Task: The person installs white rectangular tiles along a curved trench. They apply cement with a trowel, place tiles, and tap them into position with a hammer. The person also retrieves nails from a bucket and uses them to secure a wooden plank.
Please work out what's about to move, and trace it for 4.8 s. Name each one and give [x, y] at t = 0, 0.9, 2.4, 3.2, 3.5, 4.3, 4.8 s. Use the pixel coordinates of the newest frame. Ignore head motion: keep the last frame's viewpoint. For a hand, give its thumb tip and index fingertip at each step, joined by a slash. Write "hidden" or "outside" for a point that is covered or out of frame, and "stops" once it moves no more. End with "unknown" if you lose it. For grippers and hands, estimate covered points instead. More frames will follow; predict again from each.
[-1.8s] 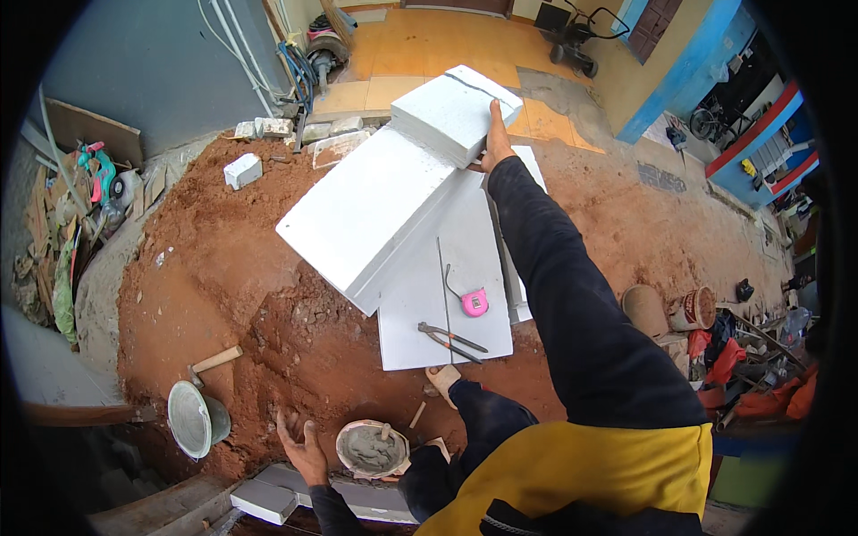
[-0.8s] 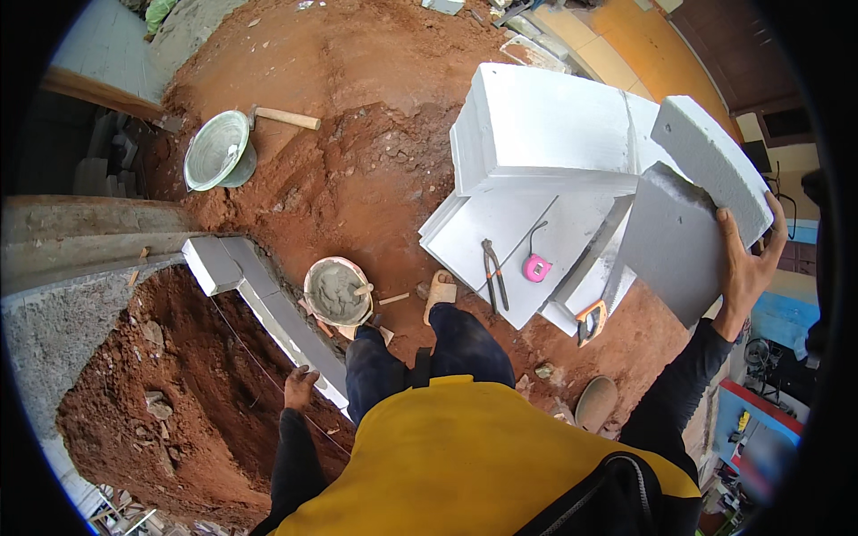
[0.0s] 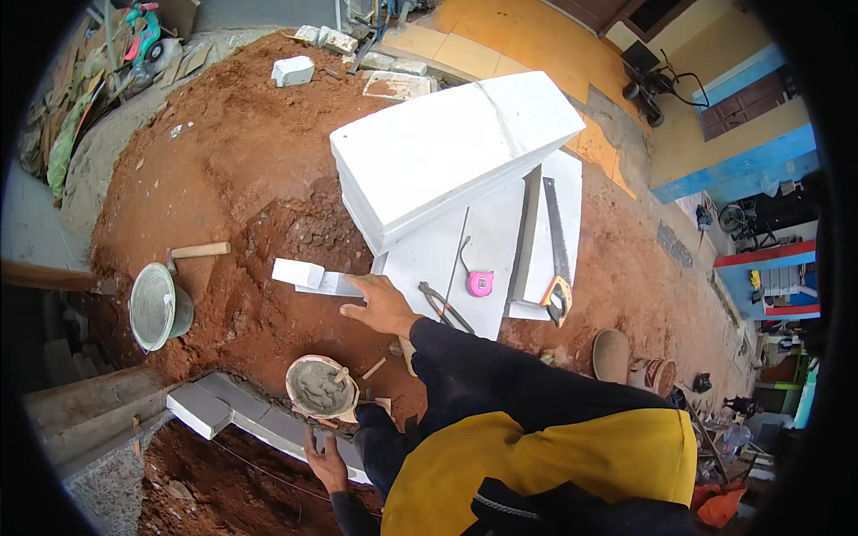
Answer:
long white concrete block: [456, 145] [463, 179] [293, 449] [282, 465] [283, 461] stops
left hand: [329, 433]/[310, 425] [330, 229]/[345, 232] [377, 503]/[337, 511] [365, 485]/[349, 501] [366, 481]/[350, 498] stops
right hand: [351, 307]/[351, 278] [596, 118]/[592, 129] [289, 397]/[252, 418] [271, 447]/[266, 467] [272, 444]/[268, 464] stops

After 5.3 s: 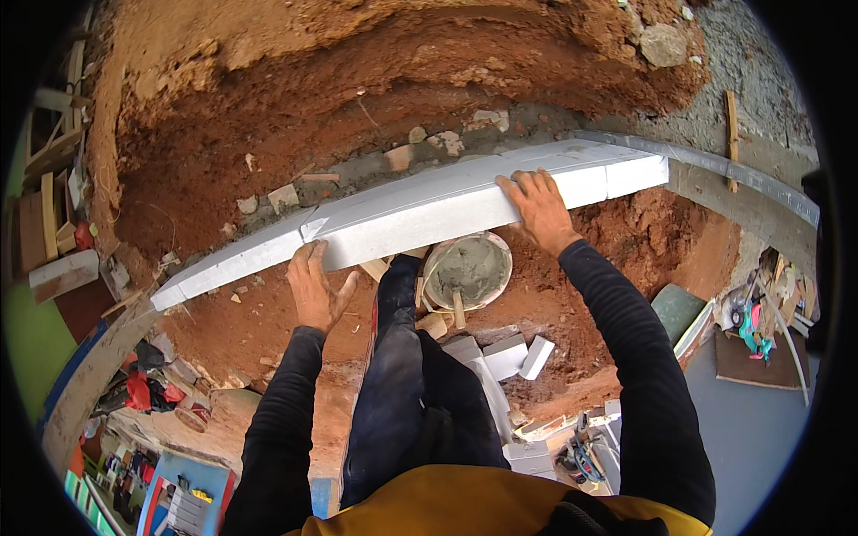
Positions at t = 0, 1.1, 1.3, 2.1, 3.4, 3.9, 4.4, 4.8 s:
long white concrete block: [440, 217] [430, 221] [438, 221] [464, 210] [453, 215] [457, 208] [479, 199] [479, 199]
left hand: [347, 277]/[323, 246] [354, 231]/[345, 211] [351, 228]/[341, 209] [357, 269]/[321, 223] [341, 247]/[328, 208] [351, 245]/[333, 215] [334, 315]/[321, 293] [425, 299]/[413, 264]
right hand: [517, 223]/[503, 177] [544, 224]/[523, 173] [534, 222]/[519, 174] [590, 185]/[620, 177] [605, 187]/[629, 174] [596, 186]/[622, 174] [487, 404]/[495, 392] [440, 458]/[433, 452]

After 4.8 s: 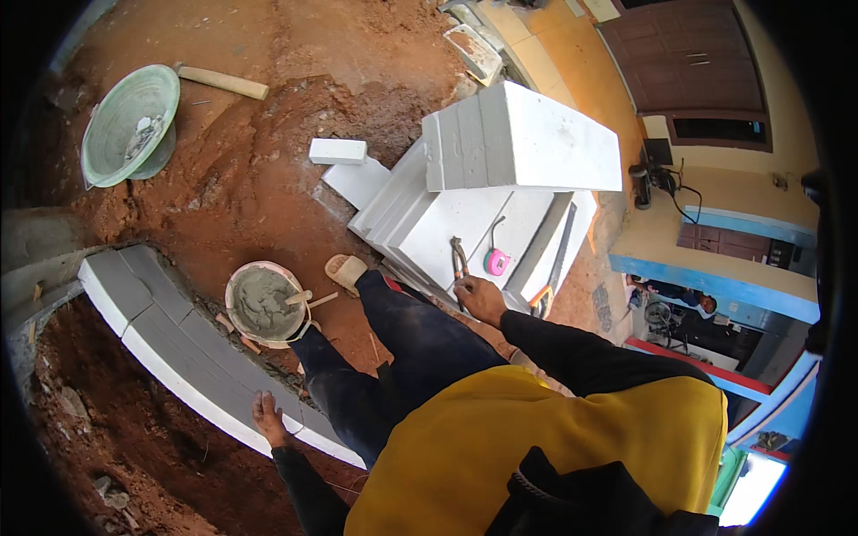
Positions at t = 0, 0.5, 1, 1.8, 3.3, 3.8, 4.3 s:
wooden-handled hatchet: [217, 80] [217, 80] [232, 65] [145, 340] [155, 333] [151, 326] [164, 328]
left hand: [267, 395]/[261, 391] [259, 402]/[227, 415] [232, 390]/[205, 400] [207, 368]/[183, 366] [207, 366]/[183, 363] [201, 368]/[178, 367] [154, 324]/[134, 319]
right hand: [457, 290]/[458, 290] [275, 103]/[285, 66] [273, 69]/[284, 78] [168, 334]/[162, 313] [179, 322]/[180, 301] [171, 318]/[184, 304] [161, 300]/[172, 315]

